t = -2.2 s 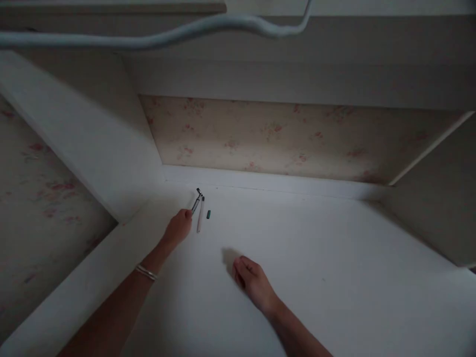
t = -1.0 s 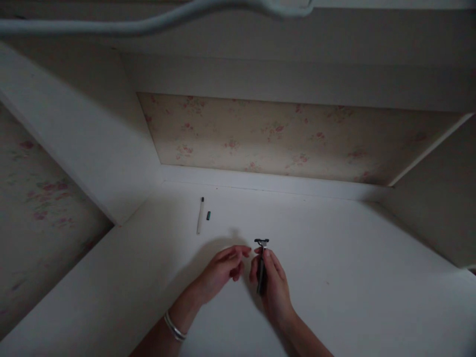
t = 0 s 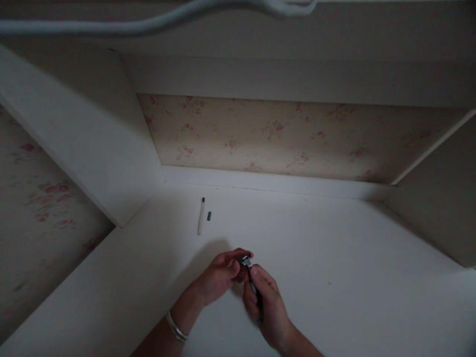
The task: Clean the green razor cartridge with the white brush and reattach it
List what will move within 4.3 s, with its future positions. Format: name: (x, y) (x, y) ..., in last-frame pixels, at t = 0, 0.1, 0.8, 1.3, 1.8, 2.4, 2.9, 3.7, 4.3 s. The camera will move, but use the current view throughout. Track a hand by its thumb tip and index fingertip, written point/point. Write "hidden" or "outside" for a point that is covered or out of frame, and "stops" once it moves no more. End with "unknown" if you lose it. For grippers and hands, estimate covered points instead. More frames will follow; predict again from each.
black and silver razor handle: (255, 289) (255, 289) (257, 284) (266, 243) (265, 216) (264, 215) (261, 220) stops
left hand: (239, 265)/(250, 255) (239, 266)/(250, 255) (238, 262)/(245, 248) (246, 259)/(239, 245) (248, 266)/(241, 248) (250, 267)/(244, 248) (247, 263)/(241, 246) (251, 268)/(247, 249) (245, 257)/(248, 257)
right hand: (252, 268)/(249, 283) (252, 268)/(249, 284) (254, 266)/(251, 282) (264, 244)/(263, 234) (265, 218)/(264, 218) (264, 215)/(265, 217) (259, 227)/(257, 228) (251, 254)/(249, 262) (252, 256)/(258, 267)

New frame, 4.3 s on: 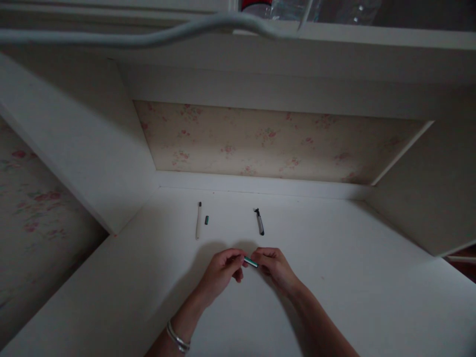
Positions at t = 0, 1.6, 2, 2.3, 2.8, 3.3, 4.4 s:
green razor cartridge: (251, 262) (233, 246) (232, 243) (232, 242) (232, 240) (228, 240) (227, 238)
white toothbrush: (199, 220) hidden (237, 232) (255, 260) (237, 266) (243, 261) (238, 263)
left hand: (244, 257)/(248, 257) (224, 246)/(227, 243) (223, 245)/(227, 243) (224, 244)/(227, 241) (222, 242)/(225, 239) stops

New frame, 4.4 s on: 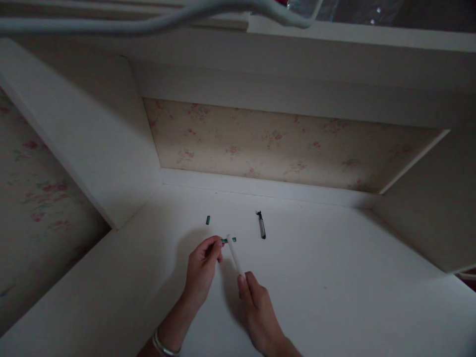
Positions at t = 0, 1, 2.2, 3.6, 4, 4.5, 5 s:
right hand: (239, 277)/(238, 295) (236, 278)/(235, 293) (237, 278)/(235, 294) (237, 278)/(229, 281) (242, 275)/(235, 278) (237, 279)/(229, 284) (242, 275)/(235, 278)

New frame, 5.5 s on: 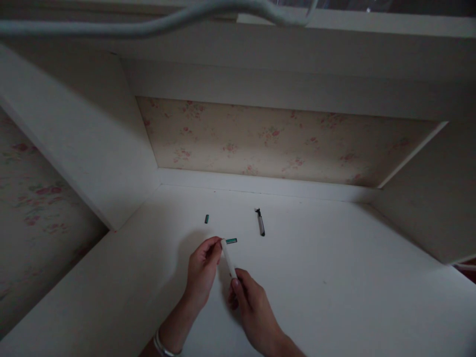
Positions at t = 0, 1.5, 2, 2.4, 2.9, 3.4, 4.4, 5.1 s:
white toothbrush: (231, 270) (233, 269) (240, 264) (236, 266) (233, 269) (239, 265) (237, 267) (302, 232)
right hand: (235, 277)/(228, 283) (237, 278)/(230, 282) (240, 274)/(234, 279) (238, 277)/(230, 281) (237, 278)/(230, 282) (240, 276)/(233, 281) (239, 276)/(231, 282) (303, 237)/(301, 231)

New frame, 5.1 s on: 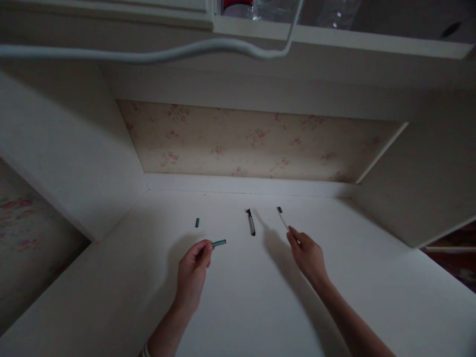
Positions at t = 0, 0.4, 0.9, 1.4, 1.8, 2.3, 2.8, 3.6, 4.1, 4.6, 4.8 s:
black and silver razor handle: (251, 222) (251, 222) (251, 222) (251, 222) (251, 222) (251, 222) (251, 222) (251, 222) (252, 216) (254, 251) (252, 263)
green razor cartridge: (219, 243) (220, 243) (221, 244) (223, 250) (225, 250) (301, 217) (306, 222) stops
green razor cartridge: (197, 222) (197, 222) (197, 222) (197, 222) (197, 222) (197, 222) (197, 222) (197, 222) (197, 224) (200, 224) (207, 230)
white toothbrush: (289, 229) (300, 225) stops
left hand: (211, 245)/(212, 244) (211, 246)/(212, 244) (213, 245)/(214, 244) (219, 248)/(220, 247) (222, 250)/(224, 249) (221, 250)/(224, 249) (222, 251)/(224, 250) (197, 230)/(203, 221) (197, 228)/(202, 217) (203, 225)/(205, 222) (212, 231)/(213, 225)
right hand: (290, 234)/(288, 228) (301, 227)/(300, 225) (300, 227)/(299, 227) (247, 252)/(241, 243) (235, 257)/(231, 251) (303, 222)/(303, 223) (307, 225)/(309, 228) (260, 222)/(261, 219) (251, 217)/(250, 217) (250, 232)/(244, 238) (245, 243)/(240, 249)

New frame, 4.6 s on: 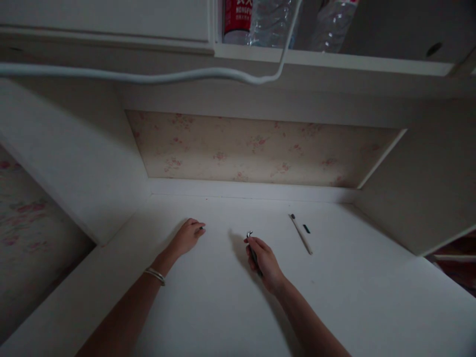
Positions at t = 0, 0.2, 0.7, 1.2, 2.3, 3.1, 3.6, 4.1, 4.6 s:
black and silver razor handle: (254, 255) (251, 267) (245, 272) (243, 285) (244, 286) (242, 295) (240, 295) (244, 288) (237, 289)
green razor cartridge: (202, 228) (208, 234) (223, 246) (230, 255) (232, 262) (231, 270) (231, 266) (233, 261) (232, 259)
left hand: (204, 229)/(206, 226) (213, 235)/(214, 229) (218, 248)/(223, 243) (223, 261)/(227, 249) (226, 271)/(229, 256) (226, 281)/(235, 268) (224, 274)/(233, 261) (228, 263)/(233, 252) (232, 263)/(233, 260)
right hand: (250, 237)/(244, 243) (245, 248)/(241, 253) (250, 255)/(238, 262) (240, 268)/(239, 287) (238, 270)/(238, 292) (238, 277)/(229, 296) (240, 274)/(232, 295) (239, 269)/(231, 278) (237, 270)/(225, 285)

